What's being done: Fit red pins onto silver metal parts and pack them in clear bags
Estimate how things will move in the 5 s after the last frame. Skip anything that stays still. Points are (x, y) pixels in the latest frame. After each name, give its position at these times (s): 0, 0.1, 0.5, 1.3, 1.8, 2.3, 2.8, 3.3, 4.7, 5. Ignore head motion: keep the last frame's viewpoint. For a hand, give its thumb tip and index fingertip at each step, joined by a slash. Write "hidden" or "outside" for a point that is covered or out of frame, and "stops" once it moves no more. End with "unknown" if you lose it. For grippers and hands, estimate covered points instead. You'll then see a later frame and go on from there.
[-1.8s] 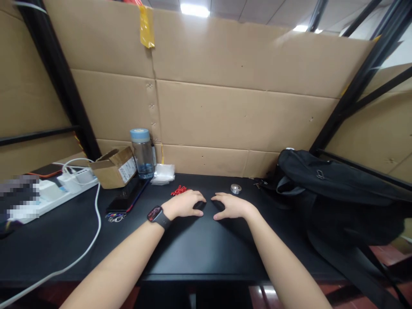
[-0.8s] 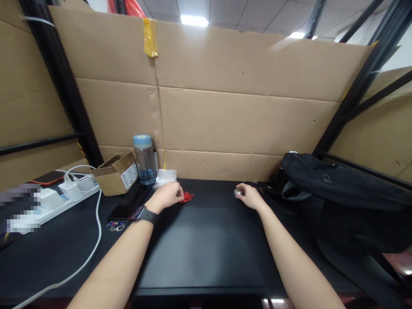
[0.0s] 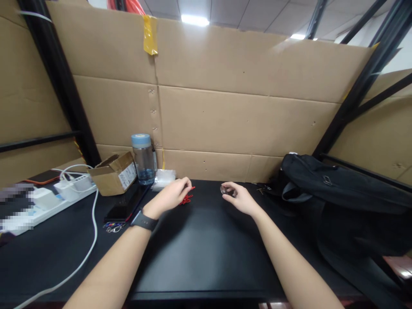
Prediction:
silver metal disc: (225, 190) (219, 191) (211, 191) (209, 194) (209, 193) (210, 194) (208, 195) (208, 195) (214, 204) (219, 214)
small red pin: (192, 188) (202, 189) (205, 192) (207, 193) (207, 192) (207, 193) (206, 195) (207, 196) (217, 203) (220, 213)
left hand: (191, 187)/(191, 190) (199, 188)/(200, 191) (207, 195)/(210, 193) (209, 194)/(210, 193) (208, 194)/(210, 195) (208, 195)/(209, 197) (206, 196)/(208, 198) (205, 198)/(208, 199) (195, 197)/(203, 198) (183, 194)/(189, 194)
right hand: (225, 196)/(222, 187) (219, 198)/(216, 186) (211, 201)/(212, 186) (209, 202)/(209, 186) (209, 202)/(209, 187) (209, 202)/(210, 188) (208, 203)/(208, 189) (207, 204)/(208, 191) (220, 200)/(220, 204) (221, 201)/(222, 203)

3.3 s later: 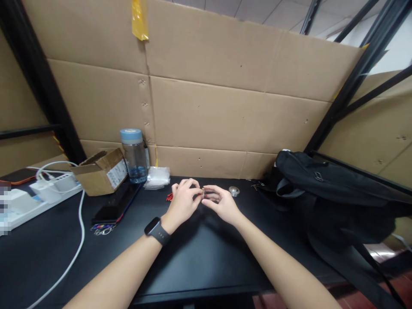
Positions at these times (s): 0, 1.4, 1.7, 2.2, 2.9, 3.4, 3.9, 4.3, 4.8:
silver metal disc: (203, 193) (209, 201) (214, 211) stops
silver metal disc: hidden hidden hidden (232, 189) (232, 191) (209, 188) (208, 189) stops
small red pin: (202, 193) (213, 200) (215, 210) stops
left hand: (201, 195)/(203, 197) (190, 195)/(198, 195) (178, 192)/(183, 192) (187, 195)/(189, 196) (205, 201)/(206, 203) (202, 192)/(203, 193) stops
right hand: (203, 202)/(203, 188) (215, 197)/(215, 201) (216, 198)/(217, 200) (232, 192)/(230, 188) (235, 194)/(234, 187) (210, 196)/(210, 184) (208, 198)/(208, 185) (208, 199)/(211, 182) (206, 201)/(209, 185)

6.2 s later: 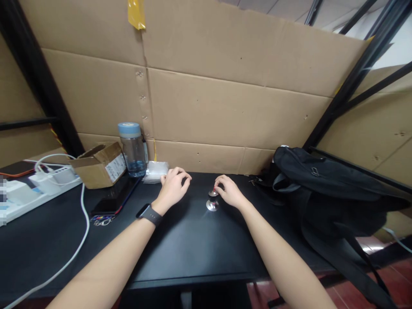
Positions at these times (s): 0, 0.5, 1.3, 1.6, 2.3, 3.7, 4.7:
small clear plastic bag: hidden hidden hidden (158, 169) (157, 170) (201, 186) (201, 186)
left hand: (190, 178)/(191, 181) (176, 182)/(178, 182) (180, 184)/(183, 183) (153, 179)/(157, 172) (151, 173)/(155, 171) (214, 208)/(216, 208) (209, 197)/(209, 197)
right hand: (216, 187)/(216, 189) (224, 188)/(222, 182) (231, 188)/(228, 185) (231, 188)/(228, 185) (230, 187)/(228, 184) (218, 193)/(215, 193) (216, 191)/(215, 192)

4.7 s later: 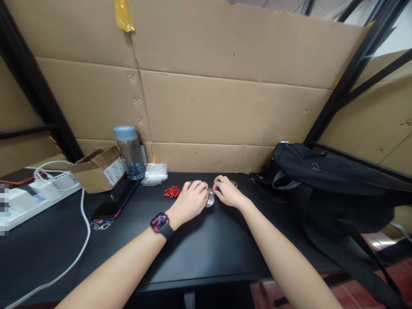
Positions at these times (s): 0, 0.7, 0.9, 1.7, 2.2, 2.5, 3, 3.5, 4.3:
silver metal disc: (210, 201) (199, 181) (201, 183) (202, 187) (212, 189) (216, 195) (220, 197) hidden hidden
silver metal disc: (211, 192) (209, 179) (203, 183) (204, 187) (215, 190) (220, 193) (224, 194) hidden hidden
small red pin: hidden (212, 179) (207, 182) (207, 188) (217, 190) hidden hidden hidden hidden
small clear plastic bag: (198, 187) (198, 187) (198, 187) (199, 186) (199, 186) (204, 188) (204, 190) (204, 191) (205, 194)
left hand: (208, 197)/(208, 197) (194, 180)/(195, 183) (198, 184)/(198, 186) (198, 187)/(198, 190) (196, 196)/(203, 195) (201, 201)/(208, 201) (209, 211)/(217, 205) (207, 214)/(216, 207) (204, 218)/(215, 208)
right hand: (216, 190)/(214, 192) (213, 179)/(213, 180) (206, 184)/(206, 185) (202, 197)/(200, 182) (215, 197)/(208, 187) (218, 203)/(213, 194) (222, 202)/(218, 196) (216, 203)/(216, 196) (208, 190)/(212, 188)

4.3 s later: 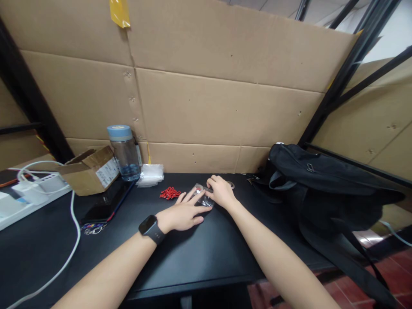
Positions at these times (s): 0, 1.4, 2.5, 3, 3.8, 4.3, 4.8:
silver metal disc: hidden hidden hidden (227, 184) (227, 186) (212, 184) (199, 189)
small red pin: hidden hidden hidden hidden hidden (183, 184) (196, 193)
small clear plastic bag: (202, 196) (201, 194) (202, 187) (180, 175) (175, 174) stops
left hand: (201, 220)/(212, 209) (194, 196)/(198, 196) (204, 197)/(209, 189) (181, 178)/(180, 180) (174, 192)/(175, 190) (184, 186)/(185, 183) (195, 194)/(198, 193)
right hand: (205, 192)/(209, 189) (211, 195)/(202, 196) (218, 178)/(217, 181) (227, 187)/(222, 183) (229, 190)/(227, 183) (213, 192)/(213, 179) (201, 198)/(200, 185)

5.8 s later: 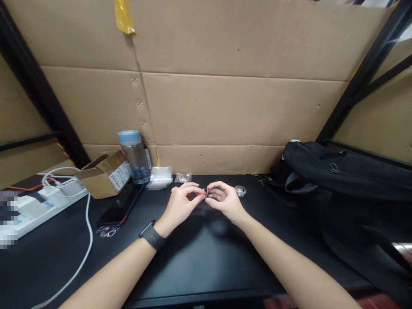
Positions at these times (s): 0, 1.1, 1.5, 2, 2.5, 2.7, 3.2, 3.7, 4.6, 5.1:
left hand: (203, 195)/(205, 195) (203, 193)/(200, 190) (201, 194)/(202, 190) (200, 195)/(201, 188) (202, 190)/(204, 191) (203, 192)/(205, 192) stops
right hand: (206, 201)/(209, 189) (204, 202)/(207, 191) (204, 201)/(207, 191) (205, 203)/(205, 191) (209, 199)/(211, 185) (207, 200)/(210, 186) (205, 202)/(208, 190) (206, 203)/(204, 191) (209, 192)/(204, 197) (208, 196)/(207, 198)

